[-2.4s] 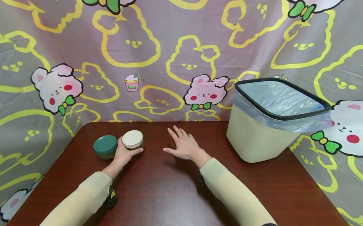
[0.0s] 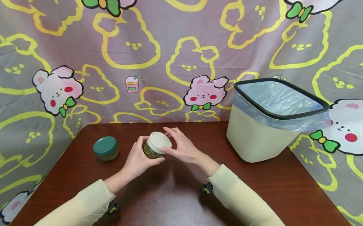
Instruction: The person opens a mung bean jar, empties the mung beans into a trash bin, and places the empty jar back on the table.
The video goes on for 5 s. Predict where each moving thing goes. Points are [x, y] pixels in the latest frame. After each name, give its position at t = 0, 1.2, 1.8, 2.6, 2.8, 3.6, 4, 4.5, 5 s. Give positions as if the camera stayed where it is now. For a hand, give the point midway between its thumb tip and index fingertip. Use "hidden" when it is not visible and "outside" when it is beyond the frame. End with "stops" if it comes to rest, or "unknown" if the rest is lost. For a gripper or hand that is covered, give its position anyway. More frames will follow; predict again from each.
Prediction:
clear mung bean jar: [155, 148] [170, 148] [176, 152] [175, 153] [175, 154] [177, 158] [176, 159] [173, 152] [173, 152]
cream jar lid: [160, 142] [175, 142] [180, 146] [180, 147] [180, 149] [181, 153] [180, 153] [175, 145] [177, 146]
left hand: [156, 149] [172, 149] [178, 154] [178, 155] [178, 157] [181, 163] [179, 164] [174, 153] [176, 154]
right hand: [161, 138] [174, 142] [179, 147] [177, 148] [177, 150] [176, 155] [175, 154] [174, 147] [172, 149]

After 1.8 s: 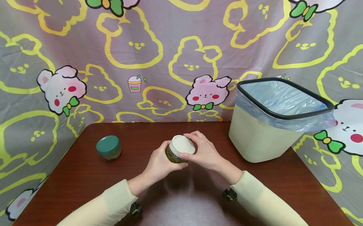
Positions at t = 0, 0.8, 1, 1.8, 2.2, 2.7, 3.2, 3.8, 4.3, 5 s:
clear mung bean jar: [178, 151] [178, 152] [177, 154] [179, 158] [178, 159] [175, 151] [176, 152] [176, 154] [176, 156] [175, 150]
cream jar lid: [183, 146] [182, 147] [182, 148] [183, 153] [182, 153] [178, 145] [179, 146] [179, 148] [180, 151] [179, 143]
left hand: [181, 154] [181, 155] [180, 156] [183, 162] [181, 163] [176, 152] [178, 153] [179, 158] [179, 162] [178, 151]
right hand: [181, 146] [179, 148] [179, 150] [178, 155] [177, 154] [176, 147] [175, 148] [175, 150] [175, 151] [174, 144]

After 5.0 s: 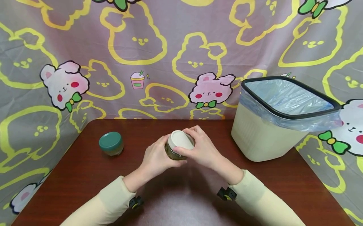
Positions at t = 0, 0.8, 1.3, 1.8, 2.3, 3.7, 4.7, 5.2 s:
cream jar lid: [182, 141] [186, 147] [183, 144] [183, 140] [182, 144] [183, 143] [184, 146] [184, 147]
left hand: [181, 149] [183, 159] [182, 154] [181, 148] [181, 154] [180, 153] [181, 156] [181, 157]
right hand: [177, 142] [179, 150] [181, 144] [181, 140] [180, 144] [180, 143] [179, 140] [179, 144]

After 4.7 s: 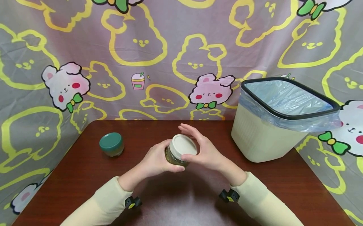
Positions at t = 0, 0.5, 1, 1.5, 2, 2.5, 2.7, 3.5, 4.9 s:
cream jar lid: [184, 146] [184, 147] [185, 150] [184, 148] [183, 147] [184, 149] [184, 147] [194, 137] [204, 167]
right hand: [179, 140] [180, 145] [181, 150] [180, 145] [178, 148] [178, 150] [179, 148] [193, 134] [202, 167]

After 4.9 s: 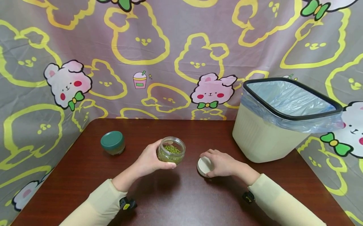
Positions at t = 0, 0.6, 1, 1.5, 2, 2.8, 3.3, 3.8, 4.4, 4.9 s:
clear mung bean jar: hidden [171, 150] [174, 148] [192, 133] [206, 114] [245, 80] [275, 75] [285, 76] [287, 80] [287, 79]
right hand: [203, 167] [204, 169] [203, 162] [232, 136] [281, 115] [288, 116] stops

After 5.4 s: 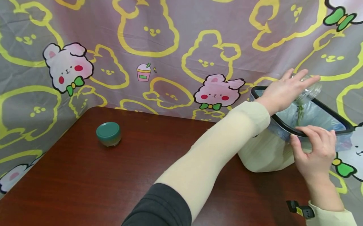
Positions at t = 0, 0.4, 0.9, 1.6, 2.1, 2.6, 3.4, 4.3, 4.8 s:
clear mung bean jar: [306, 89] [305, 88] [304, 90] [308, 87] [303, 83] [303, 83] [304, 85] [304, 81] [308, 82]
left hand: [305, 83] [306, 82] [307, 87] [311, 84] [308, 80] [308, 78] [314, 85] [313, 79] [316, 81]

